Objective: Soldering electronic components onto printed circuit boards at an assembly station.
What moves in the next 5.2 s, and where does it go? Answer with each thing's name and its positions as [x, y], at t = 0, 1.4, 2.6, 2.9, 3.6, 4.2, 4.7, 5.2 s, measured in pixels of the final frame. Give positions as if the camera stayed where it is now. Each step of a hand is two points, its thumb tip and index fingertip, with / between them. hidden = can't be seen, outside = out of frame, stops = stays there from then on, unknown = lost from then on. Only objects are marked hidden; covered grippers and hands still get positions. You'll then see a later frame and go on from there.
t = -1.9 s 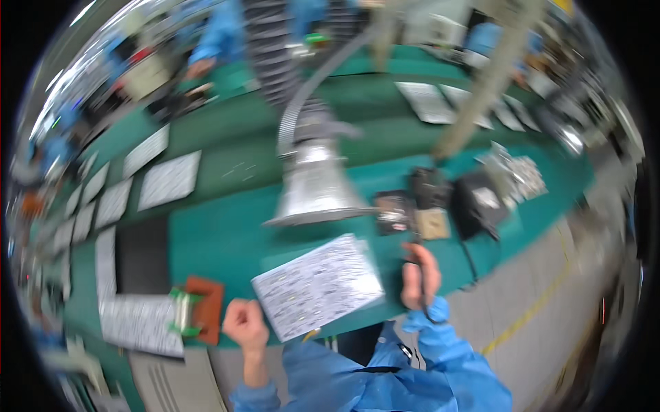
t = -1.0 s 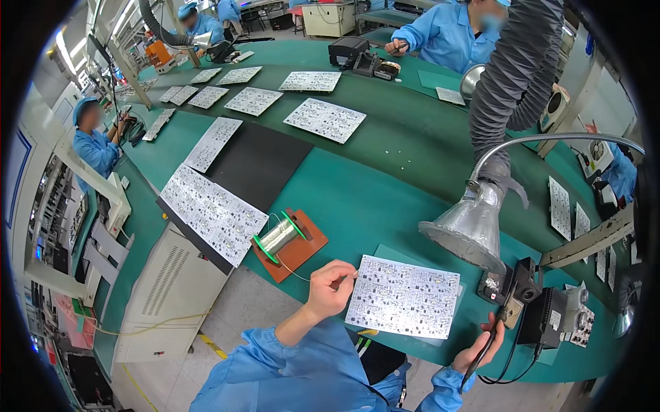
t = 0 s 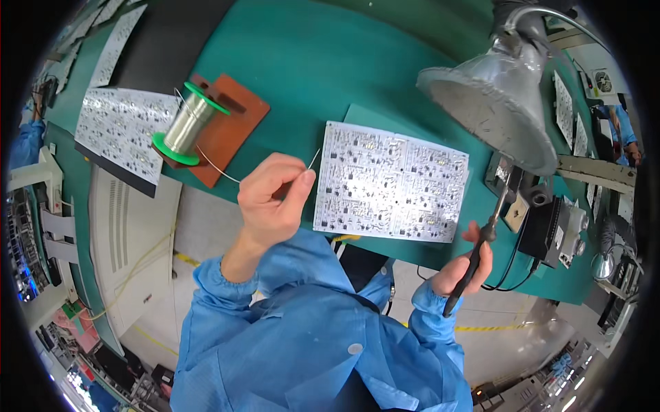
soldering iron with black handle: [483, 239] [407, 264] [397, 269] [411, 255] [404, 236] [403, 234] [405, 228] [405, 228]
strand of solder wire: [229, 177] [244, 183] [246, 186] [242, 185] [241, 179] stops
left hand: [307, 175]/[302, 179] [311, 233]/[307, 231] [311, 235]/[308, 232] [320, 225]/[322, 218] [325, 208]/[326, 202] [319, 204]/[322, 199] [326, 194]/[330, 190] [328, 194]/[333, 186]
right hand: [460, 263]/[484, 243] [407, 288]/[412, 272] [393, 288]/[397, 274] [413, 275]/[417, 262] [404, 252]/[409, 238] [405, 253]/[411, 237] [407, 245]/[413, 230] [404, 246]/[411, 232]

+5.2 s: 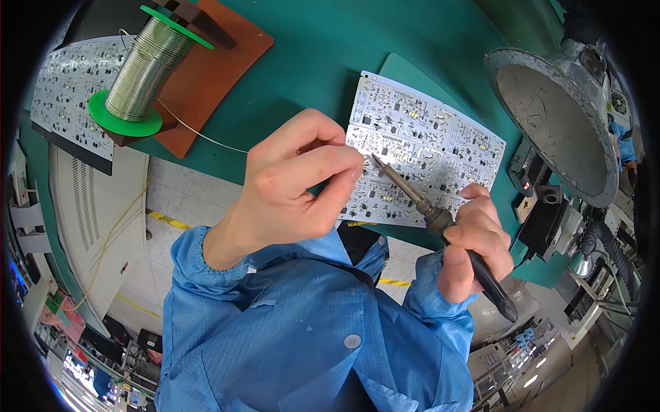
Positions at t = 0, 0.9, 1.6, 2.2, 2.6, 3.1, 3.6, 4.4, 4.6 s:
soldering iron with black handle: [445, 228] [436, 217] [439, 216] [455, 197] [455, 194] [469, 200] [522, 230] [453, 192] [444, 183]
strand of solder wire: [224, 145] [224, 135] [211, 136] [224, 125] [226, 124] [211, 127] [210, 134] [225, 97] [222, 96]
left hand: [346, 166]/[357, 159] [351, 142]/[354, 141] [329, 150]/[337, 141] [355, 140]/[360, 135] [355, 133]/[363, 130] [327, 138]/[333, 133] [328, 139]/[332, 131] [344, 102]/[346, 95] [349, 102]/[350, 95]
right hand: [445, 252]/[451, 232] [425, 236]/[438, 223] [434, 241]/[446, 221] [456, 217]/[461, 198] [458, 214]/[461, 194] [474, 221]/[480, 202] [518, 248]/[530, 230] [435, 208]/[448, 194] [426, 194]/[435, 183]

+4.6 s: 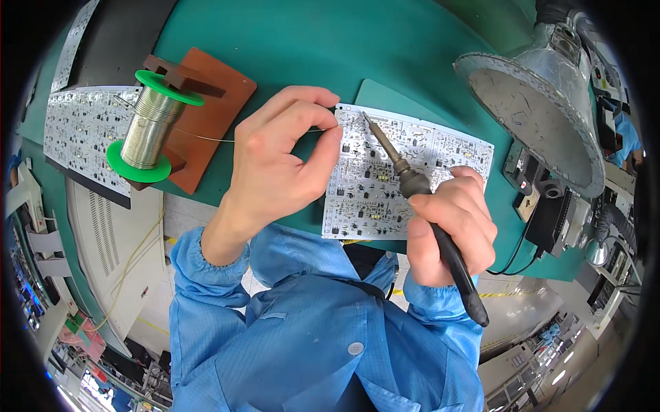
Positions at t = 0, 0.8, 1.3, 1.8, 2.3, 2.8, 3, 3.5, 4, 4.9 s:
soldering iron with black handle: [422, 198] [412, 195] [451, 222] [514, 218] [482, 222] [470, 247] [459, 258] [472, 268] [458, 274] [469, 272]
strand of solder wire: [219, 140] [220, 138] [208, 144] [205, 171] [215, 185] [272, 221] [297, 221] [275, 207] [277, 203] [278, 197]
left hand: [331, 132]/[329, 126] [333, 127]/[332, 123] [317, 141]/[312, 141] [301, 167]/[291, 174] [303, 182]/[303, 179] [369, 265]/[382, 267] [405, 287]/[416, 286] [378, 243]/[380, 244] [377, 239]/[379, 241] [385, 224]/[390, 229]
right hand: [406, 210]/[413, 198] [397, 211]/[401, 196] [435, 248]/[448, 230] [509, 221]/[524, 202] [449, 227]/[487, 212] [427, 282]/[477, 255] [414, 281]/[462, 276] [469, 298]/[474, 272] [458, 292]/[458, 278] [467, 293]/[470, 277]

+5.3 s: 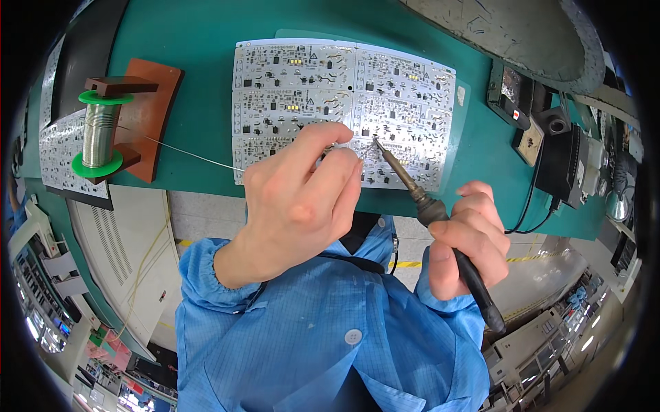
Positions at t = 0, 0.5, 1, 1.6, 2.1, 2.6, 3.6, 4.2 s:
soldering iron with black handle: [437, 220] [431, 221] [475, 210] [518, 160] [452, 175] [447, 171] [461, 155] [468, 145]
strand of solder wire: [211, 161] [209, 161] [191, 169] [183, 145] [192, 122] [191, 122] [199, 110] [197, 112]
left hand: [348, 165]/[347, 165] [344, 165]/[347, 162] [325, 183]/[330, 175] [318, 136]/[322, 131] [333, 113]/[340, 113] [336, 118]/[335, 119] [346, 103]/[353, 101] [340, 97]/[349, 96]
right hand: [429, 237]/[434, 224] [422, 237]/[426, 225] [467, 247]/[478, 215] [508, 160]/[522, 141] [441, 199]/[450, 178] [438, 190]/[446, 172] [461, 173]/[462, 155] [475, 163]/[470, 142]

